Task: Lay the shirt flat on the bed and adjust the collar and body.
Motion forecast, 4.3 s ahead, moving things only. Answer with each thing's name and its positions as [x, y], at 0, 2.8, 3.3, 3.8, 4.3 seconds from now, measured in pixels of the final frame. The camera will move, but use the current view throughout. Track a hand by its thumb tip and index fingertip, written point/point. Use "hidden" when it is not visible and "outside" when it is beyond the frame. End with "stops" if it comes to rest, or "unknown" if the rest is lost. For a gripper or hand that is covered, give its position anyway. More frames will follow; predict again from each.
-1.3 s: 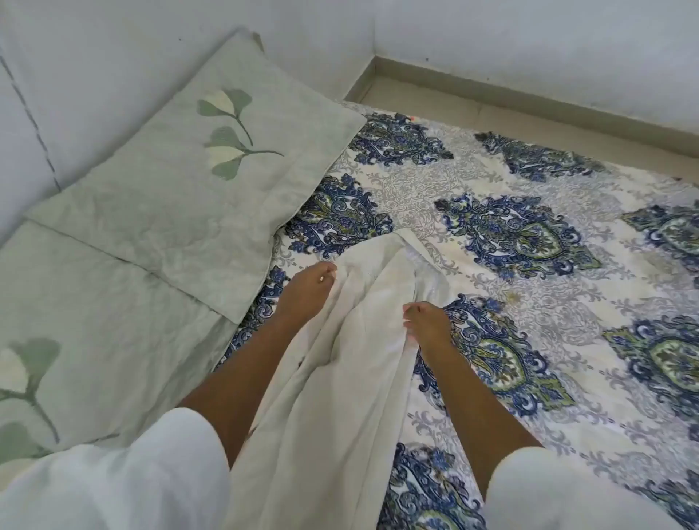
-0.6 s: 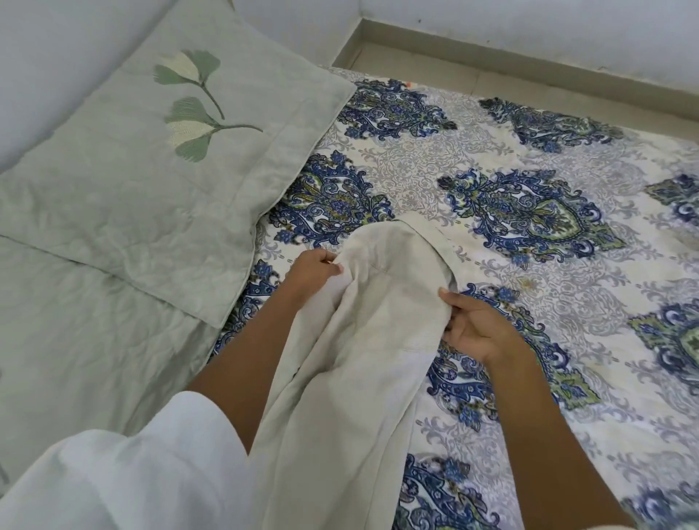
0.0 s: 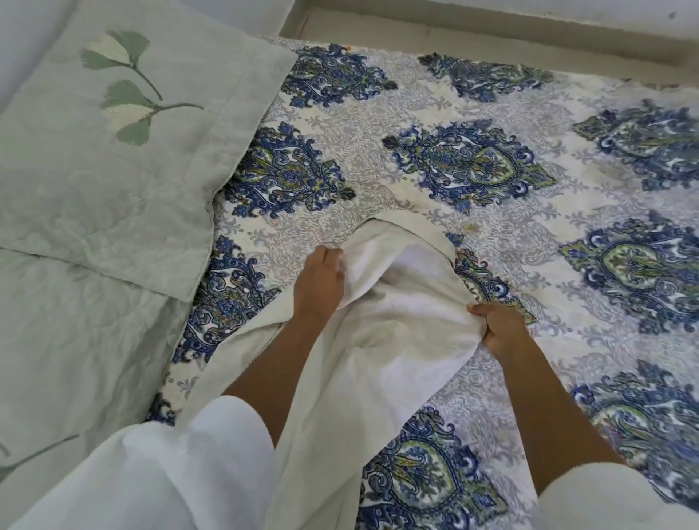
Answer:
off-white long-sleeved shirt: [339, 393] hidden outside outside [592, 354]

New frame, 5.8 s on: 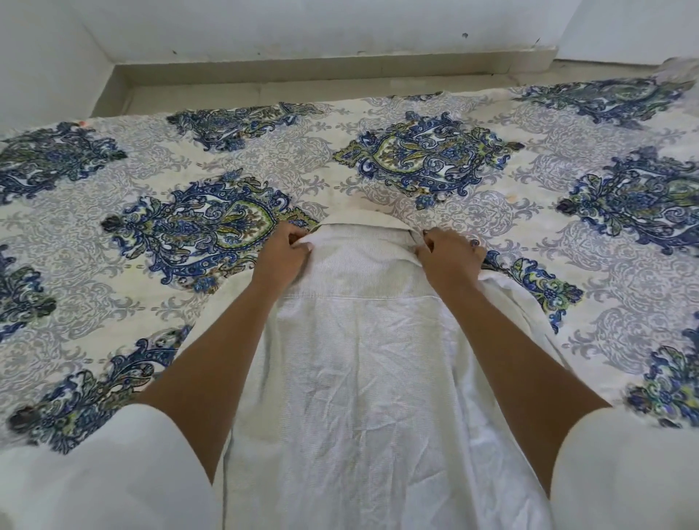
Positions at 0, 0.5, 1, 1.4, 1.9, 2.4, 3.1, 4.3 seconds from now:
off-white long-sleeved shirt: [366, 421] [363, 425] [378, 466] [397, 469] [393, 420] [387, 420] [383, 419] [374, 413]
left hand: [310, 241]/[306, 237] [290, 248]/[286, 237] [411, 363]/[414, 342] [453, 277]/[465, 253] [427, 236]/[426, 239] [438, 258]/[429, 253] [447, 235]/[449, 239] [435, 235]/[438, 238]
right hand: [421, 241]/[429, 241] [440, 244]/[446, 239] [523, 361]/[507, 343] [620, 356]/[609, 359] [632, 270]/[629, 260] [543, 307]/[538, 305] [537, 282]/[533, 283] [510, 253]/[501, 258]

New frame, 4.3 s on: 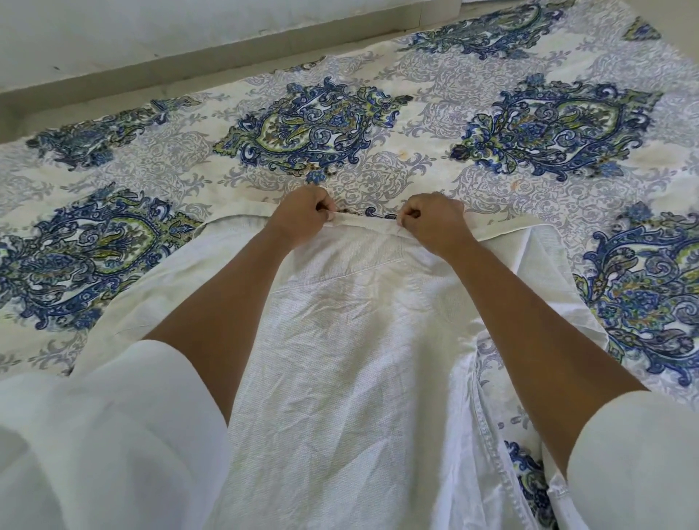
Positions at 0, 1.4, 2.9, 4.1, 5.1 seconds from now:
off-white long-sleeved shirt: [295, 410] [302, 399] [298, 451] [315, 502] outside
left hand: [328, 211]/[332, 213] [393, 230]/[394, 228] [408, 371]/[418, 347] [495, 393]/[499, 395] outside
right hand: [405, 213]/[399, 220] [525, 227]/[539, 212] [509, 366]/[511, 357] [534, 493]/[539, 487] outside

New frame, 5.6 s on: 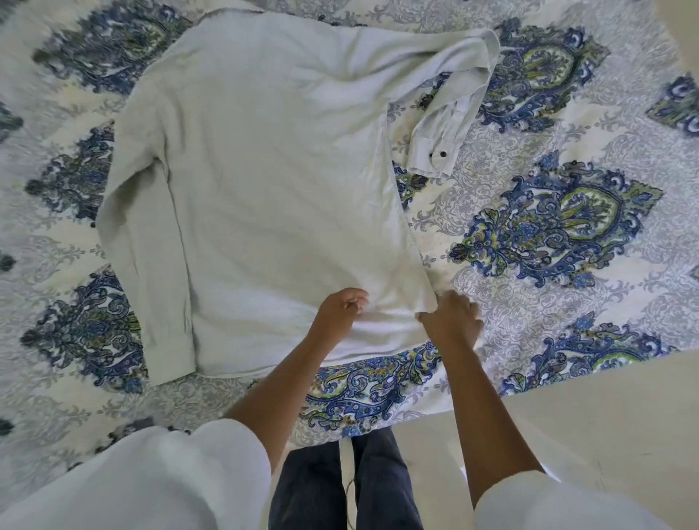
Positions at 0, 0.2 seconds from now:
left hand: [353, 307]/[366, 298] [317, 288]/[331, 280]
right hand: [421, 313]/[444, 301] [380, 281]/[389, 271]

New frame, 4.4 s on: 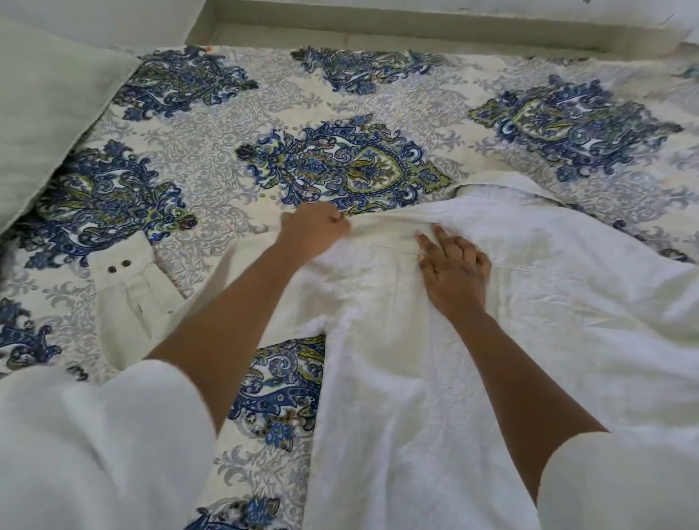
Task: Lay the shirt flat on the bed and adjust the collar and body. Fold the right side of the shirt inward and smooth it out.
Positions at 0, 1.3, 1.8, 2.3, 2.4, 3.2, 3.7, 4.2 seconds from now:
off-white long-sleeved shirt: [491, 404] [493, 408] [494, 412] [497, 426] [500, 430] [514, 469] [528, 496] outside
left hand: [344, 215]/[331, 226] [358, 212]/[370, 207] [342, 219]/[342, 201] [429, 336]/[420, 300] [407, 352]/[397, 310] [400, 516]/[382, 458] outside outside
right hand: [423, 256]/[419, 233] [436, 230]/[432, 207] [445, 257]/[459, 234] [461, 342]/[465, 314] [489, 379]/[491, 346] [457, 528]/[471, 478] outside outside

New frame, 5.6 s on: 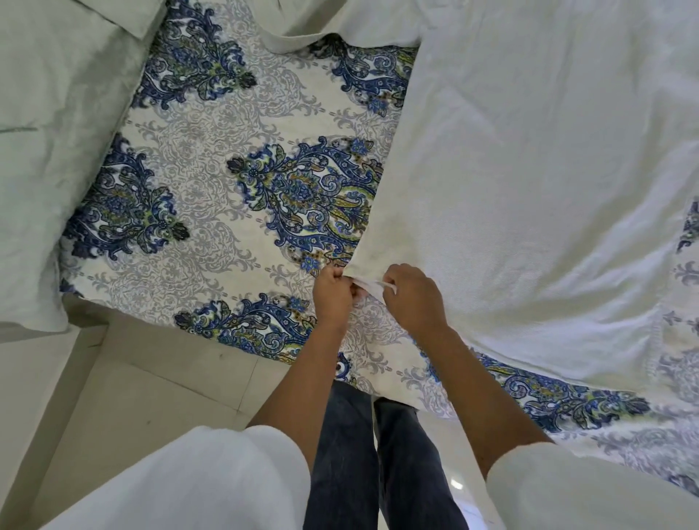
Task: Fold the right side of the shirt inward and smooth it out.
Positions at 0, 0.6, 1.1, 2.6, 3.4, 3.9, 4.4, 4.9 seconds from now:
off-white long-sleeved shirt: [535, 148] [539, 145] [537, 153] [547, 133] [540, 124] [545, 144] [541, 157] [535, 146]
left hand: [348, 279]/[351, 278] [344, 276]/[349, 272] [348, 250]/[352, 245] [381, 201]/[374, 200] [345, 261]/[341, 272] [410, 216]/[396, 184] [495, 159]/[485, 127] [511, 78]/[501, 52]
right hand: [389, 284]/[388, 280] [393, 300]/[383, 295] [407, 221]/[403, 224] [418, 119]/[416, 96] [445, 185]/[459, 161] [543, 235]/[568, 225] [553, 174]/[567, 154] [522, 85]/[521, 69]

